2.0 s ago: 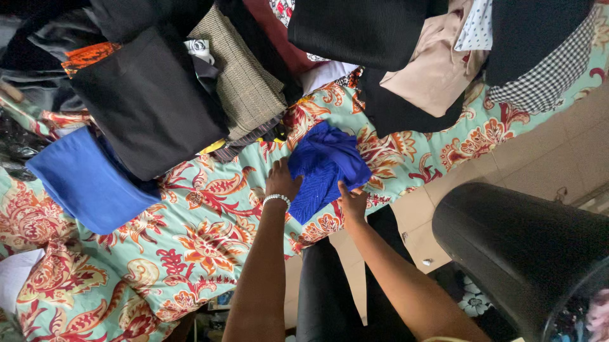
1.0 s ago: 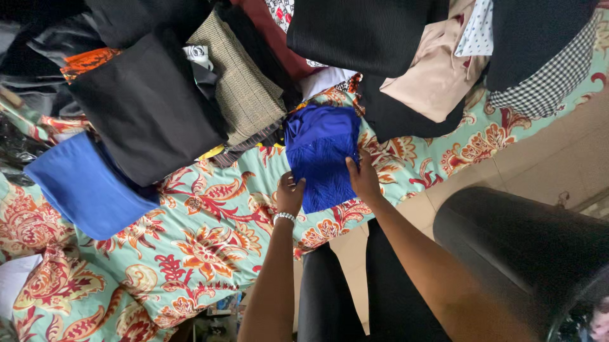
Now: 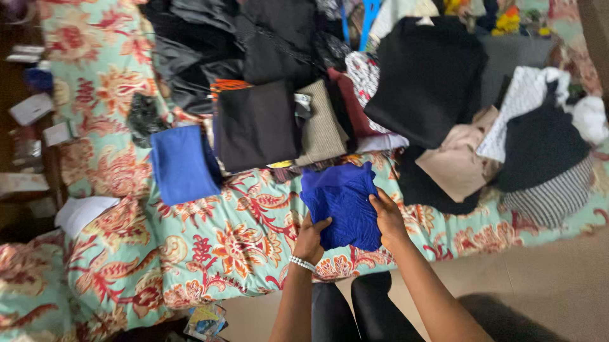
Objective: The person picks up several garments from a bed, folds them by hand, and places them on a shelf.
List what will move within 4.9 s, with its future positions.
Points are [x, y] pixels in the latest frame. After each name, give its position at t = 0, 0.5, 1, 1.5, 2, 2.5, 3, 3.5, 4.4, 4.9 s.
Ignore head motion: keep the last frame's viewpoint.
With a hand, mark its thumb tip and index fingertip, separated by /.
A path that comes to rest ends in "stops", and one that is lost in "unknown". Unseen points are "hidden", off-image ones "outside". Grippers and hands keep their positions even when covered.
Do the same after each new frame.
royal blue textured garment: [342, 206] [274, 240] outside outside outside outside outside outside outside hidden
left hand: [331, 219]/[326, 200] [250, 306]/[235, 276] outside outside outside outside outside outside unknown
right hand: [370, 195]/[366, 186] [289, 232]/[283, 212] outside outside outside outside outside outside unknown

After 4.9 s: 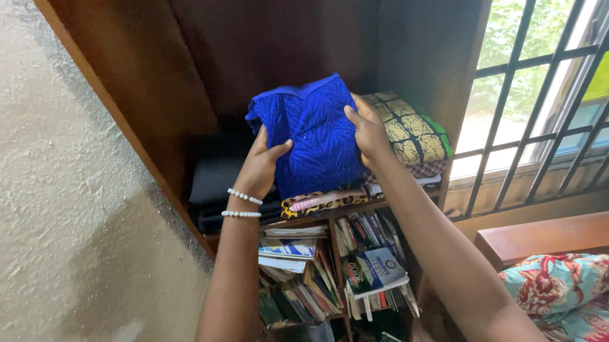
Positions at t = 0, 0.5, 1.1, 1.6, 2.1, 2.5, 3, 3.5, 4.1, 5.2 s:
royal blue textured garment: [308, 136] [316, 158] [319, 156] [319, 159] [326, 156] [326, 156] [326, 156] [326, 156] hidden hidden
left hand: [290, 144]/[284, 113] [291, 139]/[288, 140] [294, 141]/[276, 120] [301, 140]/[296, 127] [296, 163]/[296, 146] [342, 235]/[349, 218] [420, 299]/[425, 287] outside outside unknown
right hand: [344, 109]/[337, 93] [335, 133]/[343, 116] [332, 131]/[334, 121] [317, 135]/[318, 123] [337, 165]/[340, 147] [355, 232]/[355, 221] [425, 299]/[422, 288] outside outside unknown

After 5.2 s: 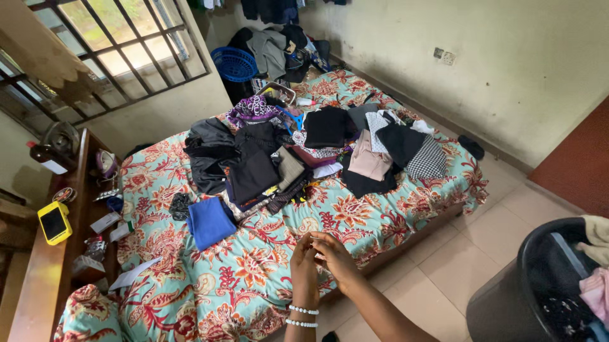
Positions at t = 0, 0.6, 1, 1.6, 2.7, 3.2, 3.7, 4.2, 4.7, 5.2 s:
black ribbed skirt: [325, 128] [325, 128] [325, 128] [325, 128] [325, 128] [324, 127] [331, 130] [333, 190] [314, 223] [312, 229]
left hand: [313, 248]/[309, 235] [306, 208]/[307, 196] [309, 194]/[312, 185] [321, 171]/[324, 166] [333, 136]/[324, 135] [340, 136]/[327, 120] [323, 127]/[319, 118] [324, 155]/[318, 151] [289, 224]/[285, 222] [309, 236]/[300, 233]
right hand: [317, 243]/[311, 235] [311, 203]/[307, 197] [314, 190]/[312, 185] [326, 168]/[321, 167] [339, 133]/[353, 130] [330, 126]/[339, 126] [346, 126]/[337, 132] [351, 192]/[350, 197] [337, 201]/[338, 199] [339, 215]/[345, 216]

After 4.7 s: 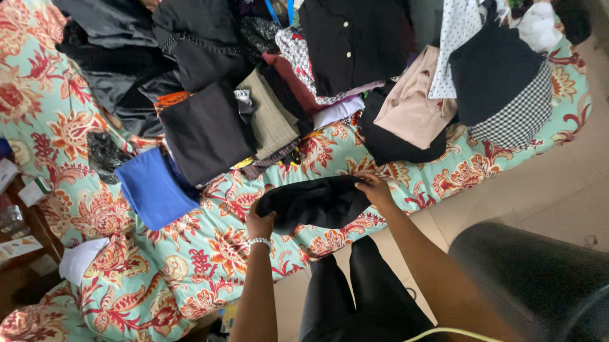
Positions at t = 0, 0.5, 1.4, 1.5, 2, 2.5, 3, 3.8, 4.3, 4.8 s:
black ribbed skirt: [314, 202] [307, 188] [320, 182] [321, 183] [340, 186] [288, 182] [291, 195] [309, 214] [300, 188] [302, 185]
left hand: [277, 215]/[271, 204] [304, 206]/[291, 197] [346, 204]/[346, 207] [330, 195]/[328, 198] [286, 193]/[289, 188] [198, 220]/[198, 211] [219, 269]/[223, 258] [267, 282]/[265, 280] [226, 214]/[229, 211] [239, 210]/[219, 207]
right hand: [354, 185]/[354, 174] [351, 187]/[358, 181] [350, 204]/[353, 198] [350, 203]/[353, 194] [365, 204]/[357, 185] [369, 145]/[363, 132] [376, 169]/[369, 158] [383, 223]/[386, 208] [383, 161]/[383, 159] [367, 168]/[380, 156]

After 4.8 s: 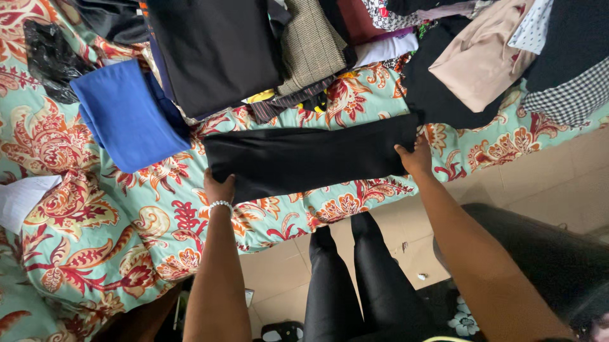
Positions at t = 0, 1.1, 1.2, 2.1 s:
black ribbed skirt: [312, 158] [332, 159] [331, 160] [325, 163]
left hand: [232, 175]/[206, 168] [241, 186]/[238, 185] [242, 185]/[238, 189] [268, 184]/[243, 169]
right hand: [396, 146]/[414, 134] [420, 138]/[430, 130] [419, 140]/[433, 127] [405, 146]/[414, 137]

